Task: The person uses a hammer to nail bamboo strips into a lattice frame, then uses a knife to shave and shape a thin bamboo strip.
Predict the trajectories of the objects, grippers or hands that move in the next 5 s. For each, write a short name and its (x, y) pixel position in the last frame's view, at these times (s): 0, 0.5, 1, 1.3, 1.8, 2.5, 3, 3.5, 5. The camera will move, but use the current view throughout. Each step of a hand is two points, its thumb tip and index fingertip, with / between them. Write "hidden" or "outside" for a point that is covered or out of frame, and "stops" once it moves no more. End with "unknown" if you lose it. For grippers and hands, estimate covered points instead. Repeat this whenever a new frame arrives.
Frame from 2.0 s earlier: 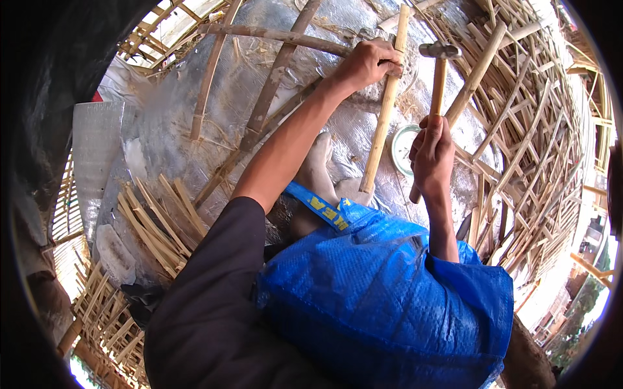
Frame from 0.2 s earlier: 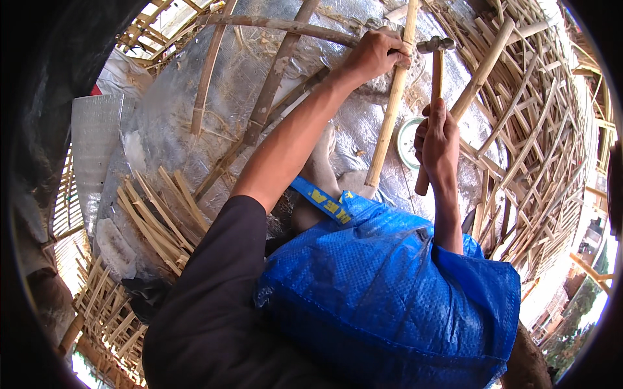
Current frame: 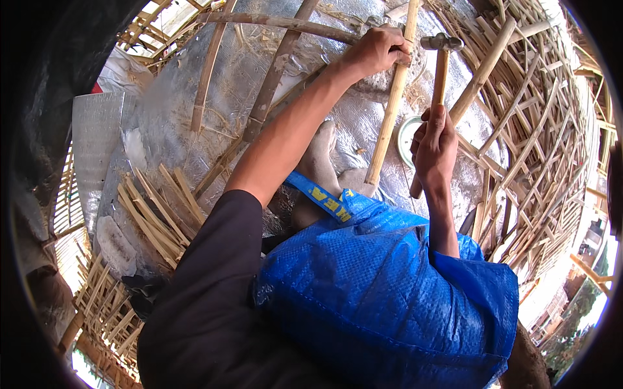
wooden-handled hammer: (438, 94) (440, 99) (436, 94) (442, 99) (436, 103) (438, 109) (446, 98) (451, 54) (445, 49)
bamboo frame with crossed strips: (295, 25) (301, 26) (297, 21) (295, 21) (298, 26) (307, 23) (310, 22) (314, 16) (305, 16)
pale yellow bamboo strip: (395, 95) (398, 98) (398, 91) (398, 93) (400, 94) (402, 83) stops
left hand: (409, 60)/(406, 52) (412, 64)/(408, 57) (410, 57)/(408, 52) (402, 62)/(406, 52) (403, 65)/(387, 49) (392, 59)/(400, 45) (390, 51)/(405, 45) (397, 50)/(410, 43) (392, 50)/(397, 40)
right hand: (435, 105)/(421, 119) (443, 108)/(429, 125) (441, 104)/(422, 121) (449, 105)/(430, 124) (442, 108)/(424, 128) (413, 101)/(422, 124) (428, 85)/(426, 102) (427, 45)/(437, 56) (419, 40)/(431, 47)

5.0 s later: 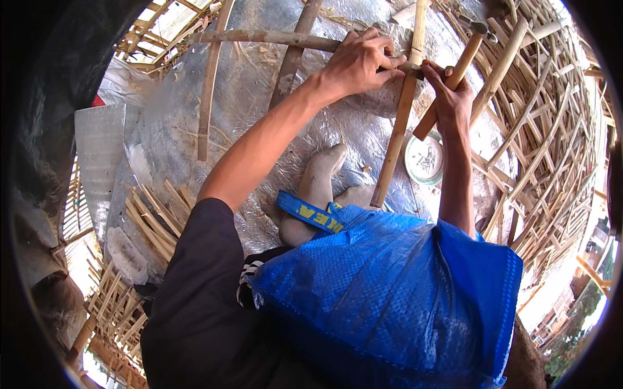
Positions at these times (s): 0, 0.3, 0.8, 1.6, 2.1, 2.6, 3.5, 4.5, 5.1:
wooden-handled hammer: (456, 76) (458, 77) (452, 77) (449, 71) (449, 69) (436, 56) (441, 63) (438, 62) (443, 67)
left hand: (397, 77)/(402, 65) (343, 38)/(317, 20) (289, 39)/(296, 61) (307, 54)/(301, 63) (297, 19)/(311, 57) (319, 33)/(297, 56) (324, 38)/(302, 57) (394, 56)/(391, 36) (406, 31)/(411, 17)
right hand: (426, 66)/(440, 74) (429, 73)/(440, 80) (425, 70)/(437, 79) (424, 71)/(433, 80) (425, 75)/(433, 83) (419, 72)/(424, 74) (418, 75)/(429, 81) stops

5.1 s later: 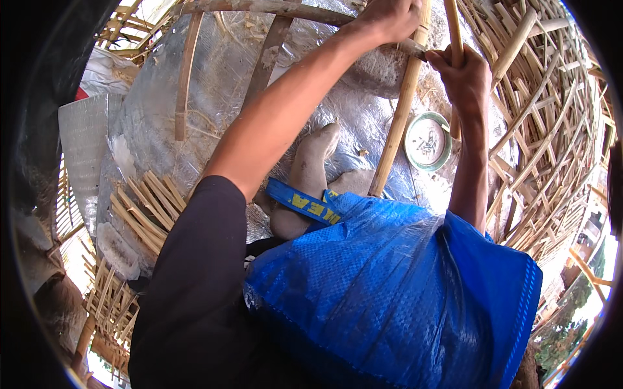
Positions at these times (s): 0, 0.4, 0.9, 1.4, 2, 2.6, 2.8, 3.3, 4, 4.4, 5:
wooden-handled hammer: (457, 47) (457, 47) (457, 44) (453, 44) (448, 43) (454, 45) (453, 47) (456, 49) (459, 53) (458, 58) (452, 59)
left hand: (414, 3)/outside outside (423, 53)/(429, 43) (412, 60)/(425, 46) (420, 60)/(422, 49) (425, 57)/(420, 48) (422, 59)/(414, 48) (423, 54)/(428, 45) (417, 44)/(430, 35) (416, 44)/(430, 37) (422, 40)/(427, 41)

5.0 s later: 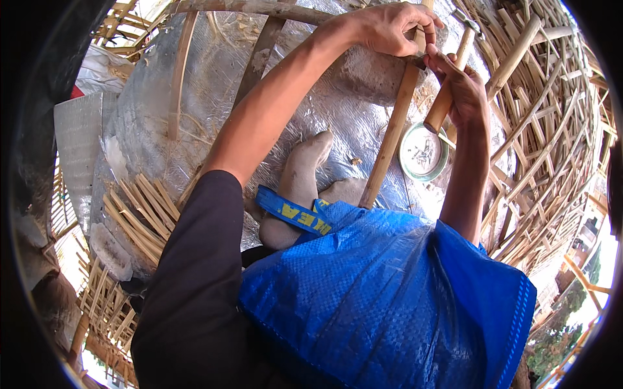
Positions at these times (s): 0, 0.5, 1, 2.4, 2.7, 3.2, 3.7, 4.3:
wooden-handled hammer: (456, 68) (455, 73) (455, 71) (475, 104) (453, 116) (463, 117) (450, 119) (451, 136)
bamboo frame with crossed strips: (280, 10) (278, 12) (282, 12) (275, 10) (279, 16) (273, 12) (267, 19) (266, 30)
pale yellow bamboo strip: (404, 98) (402, 99) (402, 100) (404, 92) (402, 100) (402, 94) (396, 97) (396, 113)
left hand: (425, 46)/(430, 48) (419, 42)/(428, 47) (414, 46)/(425, 41) (418, 59)/(418, 51) (413, 66)/(415, 57) (415, 60)/(418, 49) (411, 64)/(413, 54) (413, 75)/(415, 61)
right hand: (431, 52)/(440, 56) (429, 52)/(438, 58) (426, 52)/(437, 58) (472, 114)/(453, 139) (452, 130)/(437, 147) (443, 129)/(431, 145) (442, 134)/(429, 146) (441, 144)/(428, 159)

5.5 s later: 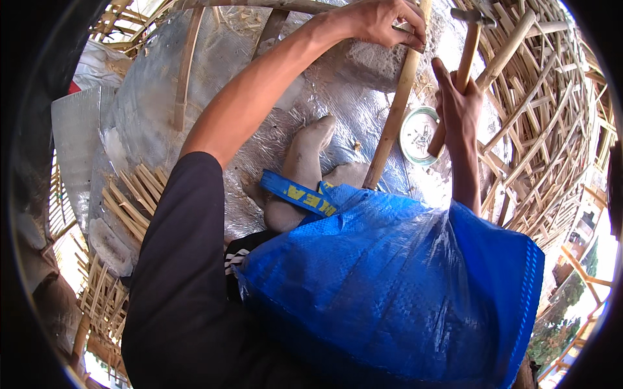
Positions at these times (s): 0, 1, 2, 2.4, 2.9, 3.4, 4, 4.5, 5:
bamboo frame with crossed strips: (283, 4) outside (300, 0) outside outside outside outside stops
pale yellow bamboo strip: (404, 88) (412, 86) (411, 93) (413, 88) (415, 87) (424, 72) (426, 68) stops
left hand: (425, 50)/(424, 42) (427, 53)/(435, 45) (437, 58)/(442, 52) (428, 60)/(444, 55) (430, 61)/(436, 52) (439, 75)/(442, 62) (442, 70)/(443, 65) (441, 68)/(443, 55) (439, 67)/(443, 58)
right hand: (438, 66)/(444, 90) (433, 52)/(437, 67) (440, 60)/(437, 66) (443, 60)/(436, 60) (444, 53)/(437, 56) (446, 62)/(438, 62) (447, 57)/(438, 56) (449, 53)/(440, 57) (450, 50)/(443, 59)

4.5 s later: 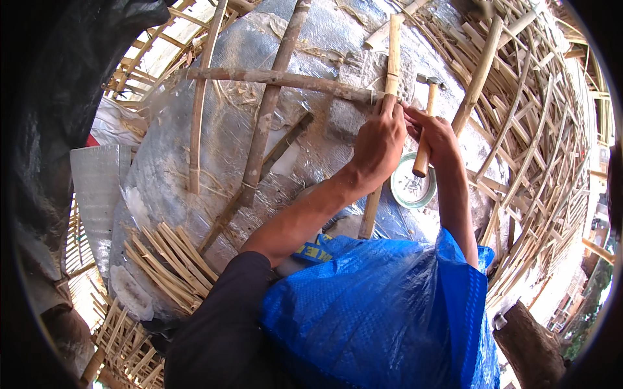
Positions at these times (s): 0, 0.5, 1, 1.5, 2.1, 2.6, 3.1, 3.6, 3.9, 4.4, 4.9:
wooden-handled hammer: (427, 123) (431, 117) (429, 121) (437, 123) (434, 125) (434, 126) (436, 126) (433, 126) (436, 130) (454, 130) (440, 157)
left hand: (399, 124)/(400, 112) (397, 124)/(399, 115) (402, 123)/(400, 123) (384, 98)/(382, 92) (400, 95)/(387, 91) (404, 97)/(394, 89) (409, 104)/(401, 95) (405, 109)/(407, 102) (408, 109)/(406, 100) (403, 115)/(398, 102) (403, 118)/(399, 107)
right hand: (408, 106)/(404, 110) (407, 103)/(406, 111) (409, 106)/(405, 110) (414, 106)/(410, 109) (413, 107)/(409, 112) (414, 108)/(408, 110) (415, 109)/(410, 111) (415, 108)/(408, 110) (418, 112)/(412, 115) (451, 132)/(440, 156) (424, 171)/(425, 183)

